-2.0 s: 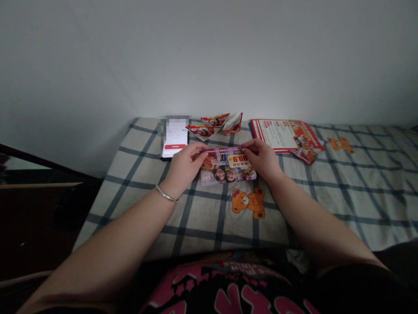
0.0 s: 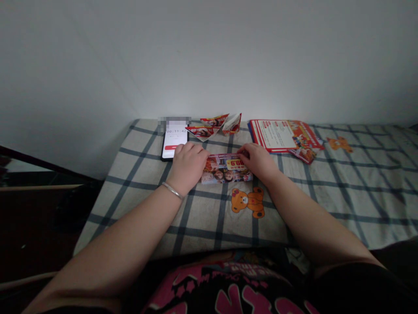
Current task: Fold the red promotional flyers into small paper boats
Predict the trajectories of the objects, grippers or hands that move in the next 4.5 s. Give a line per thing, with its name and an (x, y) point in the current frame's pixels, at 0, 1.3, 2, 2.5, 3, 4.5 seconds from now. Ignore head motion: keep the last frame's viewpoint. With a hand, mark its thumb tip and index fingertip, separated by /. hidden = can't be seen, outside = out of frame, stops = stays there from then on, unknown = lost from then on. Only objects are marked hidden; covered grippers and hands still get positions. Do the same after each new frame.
left hand: (206, 157)/(207, 158) (215, 169)/(212, 159) (220, 184)/(212, 160) (215, 186)/(212, 158) (209, 186)/(211, 159) (208, 185)/(214, 163)
right hand: (240, 155)/(238, 156) (231, 170)/(232, 159) (226, 182)/(234, 161) (230, 182)/(233, 159) (241, 181)/(238, 158) (250, 181)/(243, 163)

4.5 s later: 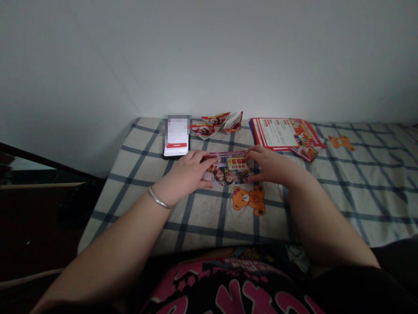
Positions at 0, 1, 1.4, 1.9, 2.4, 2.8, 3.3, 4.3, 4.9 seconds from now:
colorful folded promotional flyer: (227, 168) (228, 169) (229, 168) (225, 159) (226, 157) stops
left hand: (210, 183)/(216, 161) (223, 185)/(224, 177) (221, 182)/(225, 177) (220, 172)/(218, 171) (223, 164)/(223, 164) (220, 163)/(218, 166) (215, 161)/(215, 165) (218, 162)/(218, 165) (211, 163)/(213, 166)
right hand: (251, 180)/(244, 161) (239, 182)/(232, 171) (236, 181)/(231, 172) (233, 170)/(232, 172) (231, 164)/(230, 167) (233, 163)/(232, 167) (239, 160)/(238, 162) (234, 165)/(233, 166) (239, 162)/(237, 165)

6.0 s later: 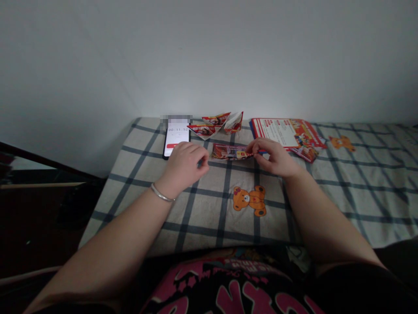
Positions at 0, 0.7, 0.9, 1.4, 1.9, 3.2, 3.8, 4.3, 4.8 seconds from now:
colorful folded promotional flyer: (230, 153) (232, 154) (231, 155) (229, 163) (232, 165) (226, 162) (225, 164) (225, 164) (225, 161)
left hand: (203, 161)/(204, 163) (209, 163)/(213, 162) (209, 162)/(213, 162) (210, 159)/(213, 161) (212, 164)/(214, 163) (212, 158)/(214, 151) (216, 160)/(213, 155) (215, 157)/(213, 155) (212, 155)/(208, 153)
right hand: (256, 159)/(256, 159) (249, 167)/(247, 164) (253, 167)/(244, 165) (237, 178)/(231, 178) (250, 175)/(234, 171) (233, 159)/(235, 159) (233, 160)/(230, 157) (233, 158)/(232, 153) (238, 154)/(233, 150)

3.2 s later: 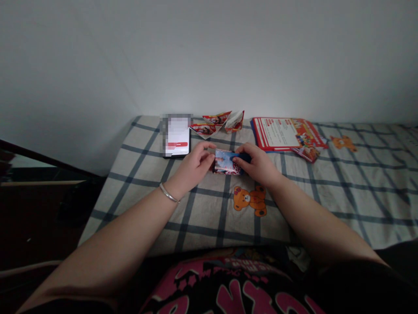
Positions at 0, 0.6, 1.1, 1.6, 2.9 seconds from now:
left hand: (213, 157)/(215, 150) (217, 160)/(214, 154) (216, 157)/(214, 154) (213, 154)/(209, 152) (211, 151)/(204, 152)
right hand: (234, 159)/(236, 158) (234, 160)/(231, 156) (234, 158)/(232, 152) (239, 153)/(234, 149) (234, 156)/(230, 151)

